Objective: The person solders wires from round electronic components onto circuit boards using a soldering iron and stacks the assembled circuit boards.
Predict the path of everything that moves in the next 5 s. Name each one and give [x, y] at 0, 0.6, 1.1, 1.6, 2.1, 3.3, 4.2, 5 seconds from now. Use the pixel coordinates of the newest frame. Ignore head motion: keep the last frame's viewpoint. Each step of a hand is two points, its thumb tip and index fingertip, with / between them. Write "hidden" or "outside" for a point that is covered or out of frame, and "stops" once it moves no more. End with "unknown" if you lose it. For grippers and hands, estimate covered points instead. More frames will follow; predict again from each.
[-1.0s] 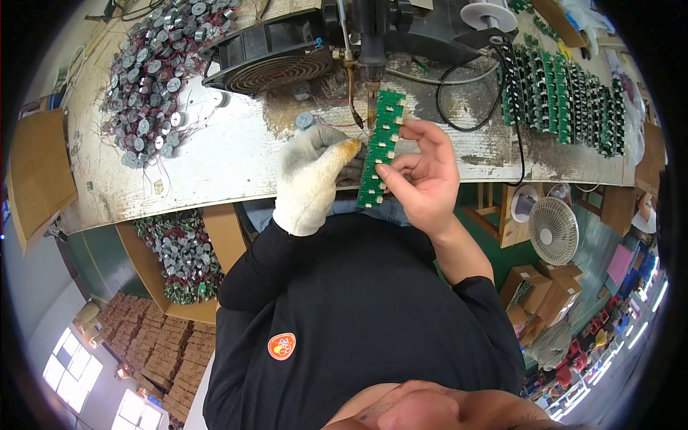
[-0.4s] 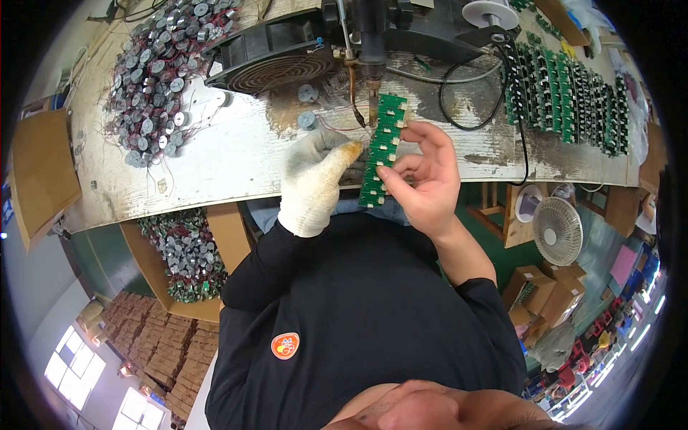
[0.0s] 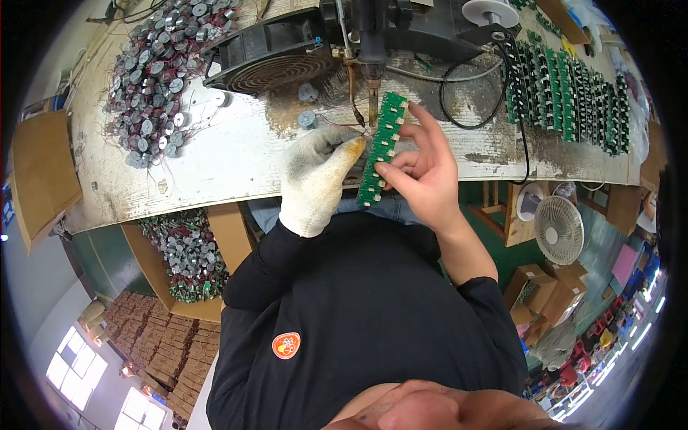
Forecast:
green circuit board strip: [383, 148] [385, 151] [384, 151] [383, 152] [392, 133] [385, 126] stops
round silver component with wires: [220, 99] [220, 99] [220, 99] [220, 99] [220, 99] [220, 99] [220, 99] [221, 134]
round silver component with wires: hidden hidden hidden hidden hidden [214, 117] [204, 108] [204, 108]
left hand: [357, 142]/[358, 142] [359, 144]/[357, 146] [358, 143]/[355, 146] [357, 144]/[356, 146] [306, 149]/[291, 123] [187, 125]/[186, 113] [156, 144]/[137, 152] [214, 139]/[205, 139]
right hand: [385, 167]/[411, 109] [384, 172]/[397, 125] unknown

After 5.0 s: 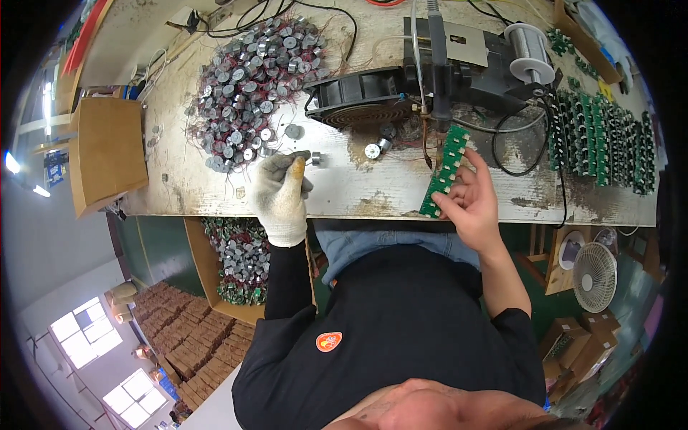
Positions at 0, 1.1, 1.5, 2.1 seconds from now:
left hand: [299, 161]/[290, 160] [419, 185]/[418, 188] stops

